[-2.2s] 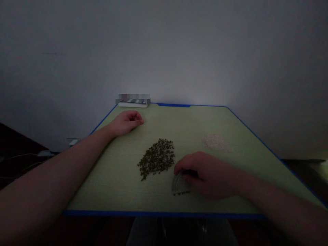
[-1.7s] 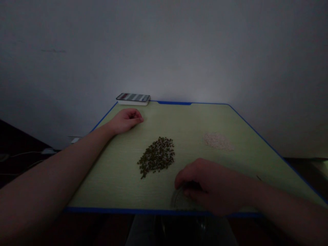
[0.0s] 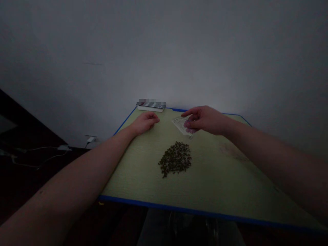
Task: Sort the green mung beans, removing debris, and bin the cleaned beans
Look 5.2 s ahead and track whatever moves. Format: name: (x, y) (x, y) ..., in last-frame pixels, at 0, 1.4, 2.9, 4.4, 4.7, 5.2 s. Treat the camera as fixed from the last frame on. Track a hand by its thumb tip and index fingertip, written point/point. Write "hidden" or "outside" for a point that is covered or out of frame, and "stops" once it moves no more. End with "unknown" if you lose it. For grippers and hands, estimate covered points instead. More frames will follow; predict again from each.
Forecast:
clear plastic protractor: (183, 126) (190, 146) (200, 150) (214, 161) (210, 159) (215, 163)
right hand: (184, 127)/(180, 119) (193, 143)/(187, 137) (204, 150)/(196, 144) (217, 159)/(208, 156) (213, 156)/(203, 154) (218, 161)/(209, 159)

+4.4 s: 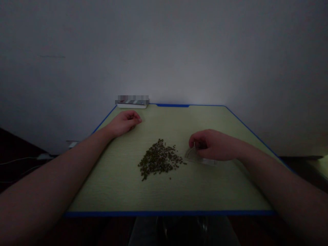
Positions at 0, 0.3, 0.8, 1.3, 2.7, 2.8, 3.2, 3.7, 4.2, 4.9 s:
clear plastic protractor: (197, 156) (194, 154) (199, 157) (199, 158) (199, 162) (199, 162) (198, 157) (186, 153) (198, 146) (194, 150)
right hand: (201, 153)/(192, 151) (196, 151)/(187, 149) (201, 156)/(193, 154) (202, 156)/(194, 155) (206, 162)/(194, 161) (205, 163)/(193, 161) (203, 156)/(192, 153) (191, 153)/(181, 148) (203, 145)/(195, 140) (197, 149)/(189, 145)

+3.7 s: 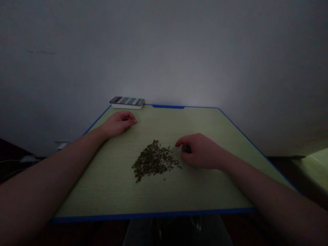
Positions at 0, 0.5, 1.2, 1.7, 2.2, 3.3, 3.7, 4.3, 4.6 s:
clear plastic protractor: (180, 154) (193, 147) (189, 151) (195, 149) (195, 143) (205, 124) (198, 123) (181, 138) (186, 146)
right hand: (186, 154)/(176, 149) (197, 146)/(189, 141) (191, 150)/(184, 146) (199, 145)/(190, 142) (197, 141)/(190, 137) (202, 123)/(200, 115) (196, 123)/(195, 115) (186, 138)/(177, 134) (190, 145)/(182, 142)

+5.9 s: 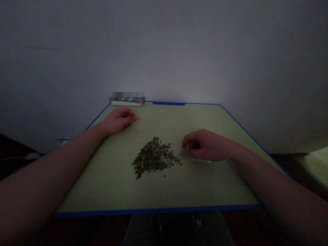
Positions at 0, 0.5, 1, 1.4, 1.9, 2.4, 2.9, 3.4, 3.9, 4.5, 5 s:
clear plastic protractor: (192, 154) (190, 156) (191, 158) (189, 158) (182, 158) (183, 161) (182, 162) (182, 165) (173, 170) (181, 192) (183, 195)
small bunch of mung beans: hidden hidden hidden (178, 165) (177, 166) (179, 169) (179, 171) (179, 173) (177, 178) (184, 204) hidden
right hand: (193, 152)/(183, 150) (194, 155)/(183, 154) (193, 157)/(183, 155) (190, 155)/(180, 153) (187, 157)/(175, 155) (190, 161)/(176, 160) (189, 161)/(176, 160) (190, 163)/(176, 162) (181, 167)/(167, 167) (191, 189)/(173, 191) (192, 193)/(174, 193)

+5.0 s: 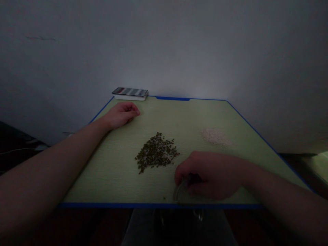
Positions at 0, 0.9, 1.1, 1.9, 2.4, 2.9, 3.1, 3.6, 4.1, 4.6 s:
clear plastic protractor: (186, 192) (181, 196) (188, 188) (188, 172) (185, 164) (184, 166) (187, 161) (195, 149) (181, 149) (187, 128)
right hand: (195, 190)/(177, 190) (186, 191)/(168, 198) (198, 189)/(185, 194) (208, 181)/(190, 177) (203, 178)/(186, 170) (202, 177)/(186, 173) (203, 172)/(188, 169) (205, 157)/(197, 159) (194, 157)/(190, 162) (191, 125)/(186, 129)

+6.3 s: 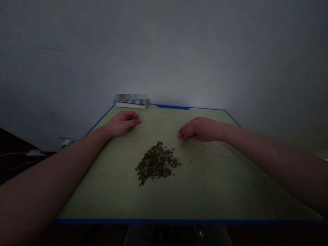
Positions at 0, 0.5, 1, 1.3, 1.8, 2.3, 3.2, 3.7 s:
clear plastic protractor: (183, 141) (187, 143) (207, 151) (198, 158) (207, 151) (178, 142) (187, 150) (185, 150)
right hand: (190, 136)/(183, 145) (192, 139)/(185, 144) (212, 149)/(205, 158) (204, 156)/(198, 165) (211, 148)/(202, 154) (183, 136)/(175, 143) (192, 145)/(184, 151) (191, 147)/(180, 147)

